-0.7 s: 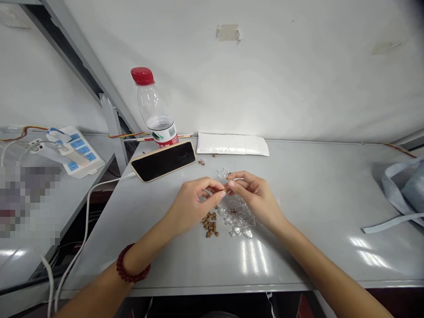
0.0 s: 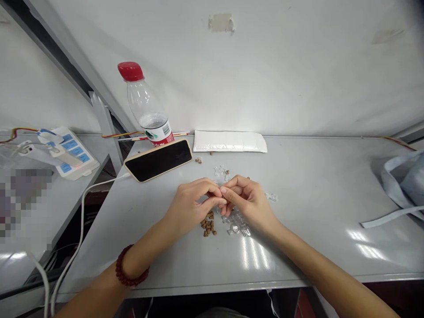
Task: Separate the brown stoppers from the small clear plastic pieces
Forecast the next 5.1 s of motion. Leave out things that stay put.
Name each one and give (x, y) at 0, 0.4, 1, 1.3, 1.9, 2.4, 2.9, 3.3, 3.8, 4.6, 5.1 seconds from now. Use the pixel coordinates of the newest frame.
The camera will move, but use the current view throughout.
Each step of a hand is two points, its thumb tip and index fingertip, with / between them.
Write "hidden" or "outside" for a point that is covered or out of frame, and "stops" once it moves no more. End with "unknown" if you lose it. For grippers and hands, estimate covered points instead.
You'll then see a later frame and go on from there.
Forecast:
small clear plastic piece: hidden hidden hidden hidden (212, 192) (216, 205) hidden hidden hidden hidden hidden
small clear plastic piece: hidden hidden hidden hidden hidden hidden hidden hidden (208, 179) (210, 191) (209, 190)
left hand: (222, 197)/(220, 202) (199, 208)/(198, 209) (199, 212)/(200, 217) (191, 216)/(196, 222) (208, 195)/(208, 198) (219, 209)/(210, 206) (203, 208)/(201, 211) (202, 205)/(202, 212) (200, 185)/(199, 187) (210, 191)/(204, 190) (213, 189)/(218, 202)
right hand: (221, 189)/(222, 196) (220, 194)/(220, 197) (221, 189)/(209, 189) (221, 191)/(211, 190) (218, 192)/(211, 194) (221, 201)/(214, 210) (219, 193)/(215, 195) (216, 173)/(216, 172) (220, 184)/(209, 184) (213, 193)/(208, 190) (213, 195)/(209, 191)

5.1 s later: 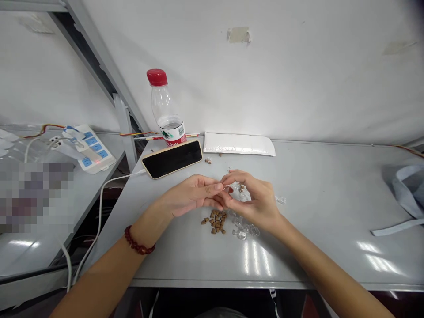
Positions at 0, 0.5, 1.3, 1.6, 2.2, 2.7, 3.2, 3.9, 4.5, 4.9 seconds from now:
small clear plastic piece: hidden hidden (232, 174) (227, 194) (228, 191) (227, 191) (229, 192) hidden hidden hidden
left hand: (227, 186)/(231, 199) (228, 189)/(218, 185) (214, 215)/(212, 220) (219, 200)/(218, 202) (226, 190)/(229, 194) (230, 196)/(230, 190) (227, 193)/(230, 192) (223, 200)/(222, 193) (201, 220)/(204, 223) (211, 210)/(210, 212)
right hand: (226, 192)/(223, 188) (238, 169)/(229, 166) (237, 176)/(229, 174) (233, 200)/(227, 194) (229, 196)/(231, 190) (231, 191)/(240, 192) (233, 190)/(238, 191) (244, 183)/(241, 185) (245, 194)/(241, 202) (250, 186)/(247, 191)

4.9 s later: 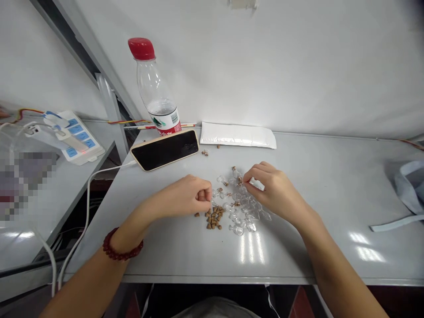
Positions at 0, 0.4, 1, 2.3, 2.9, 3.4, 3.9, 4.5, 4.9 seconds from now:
left hand: (207, 205)/(206, 208) (211, 197)/(210, 199) (226, 191)/(224, 191) (199, 234)/(200, 219) (203, 215)/(204, 217) (226, 200)/(229, 206) (231, 199)/(236, 201) (235, 192)/(232, 189) (242, 203)/(239, 200)
right hand: (250, 181)/(246, 185) (240, 185)/(228, 187) (237, 176)/(234, 176) (235, 183)/(231, 184) (242, 198)/(229, 197) (248, 199)/(242, 199) (247, 205)/(247, 207) (240, 195)/(233, 193) (245, 199)/(237, 205)

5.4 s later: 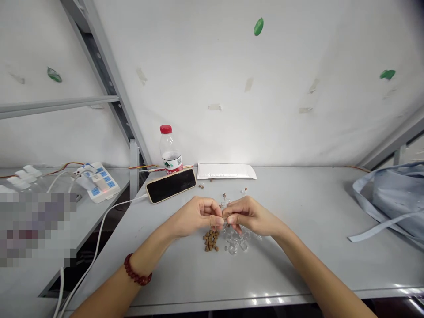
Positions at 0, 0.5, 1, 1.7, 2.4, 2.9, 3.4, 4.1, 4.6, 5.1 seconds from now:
small clear plastic piece: hidden hidden (231, 242) (224, 215) (223, 209) hidden hidden hidden hidden hidden
small clear plastic piece: hidden hidden hidden hidden hidden hidden hidden (226, 204) (225, 206) (225, 214)
left hand: (227, 223)/(221, 221) (209, 247)/(212, 243) (220, 248)/(219, 251) (231, 221)/(220, 220) (221, 222)/(216, 225) (212, 237)/(214, 243) (210, 240)/(211, 247) (224, 214)/(226, 213) (225, 212)/(224, 211) (217, 233)/(216, 236)
right hand: (226, 221)/(227, 231) (229, 213)/(230, 216) (240, 244)/(233, 246) (224, 213)/(221, 216) (226, 209)/(226, 215) (233, 235)/(221, 239) unknown

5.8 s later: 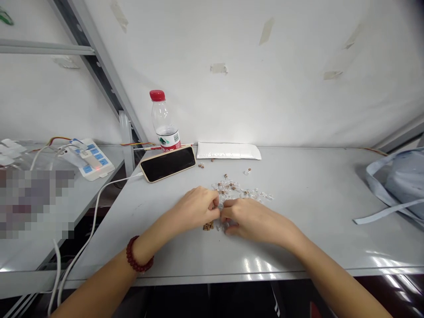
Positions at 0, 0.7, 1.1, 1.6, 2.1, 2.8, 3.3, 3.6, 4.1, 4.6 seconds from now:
small clear plastic piece: hidden hidden hidden hidden hidden hidden (251, 183) (236, 191) (229, 201) (231, 197)
left hand: (214, 210)/(215, 213) (223, 184)/(222, 188) (222, 183)/(225, 186) (226, 196)/(225, 185) (227, 198)/(219, 193) (208, 199)/(207, 206) (201, 211)/(204, 215) (206, 213)/(205, 217) (223, 202)/(222, 203) (231, 202)/(237, 197)
right hand: (232, 227)/(229, 232) (227, 198)/(228, 198) (225, 194)/(224, 196) (225, 189)/(222, 195) (223, 192)/(224, 203) (264, 189)/(259, 189) (255, 187)/(249, 185) (240, 196)/(234, 193) (235, 206)/(228, 203) (234, 200)/(230, 200)

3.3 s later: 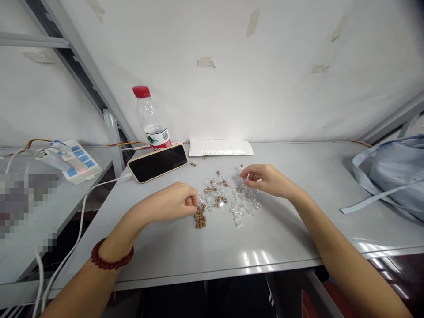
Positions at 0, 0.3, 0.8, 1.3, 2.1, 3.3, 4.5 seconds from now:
small clear plastic piece: (243, 179) (227, 188) (220, 198) (222, 194) hidden hidden hidden
small clear plastic piece: hidden hidden hidden hidden hidden (253, 188) (224, 192)
left hand: (192, 210)/(196, 214) (198, 212)/(197, 215) (214, 199)/(214, 200) (222, 199)/(227, 193) (197, 199)/(199, 204) (212, 197)/(214, 201) (222, 192)/(225, 193)
right hand: (247, 183)/(241, 180) (232, 192)/(225, 189) (226, 202)/(219, 200) (225, 197)/(220, 197) (232, 189)/(229, 189) (259, 190)/(257, 193) (227, 195)/(222, 200)

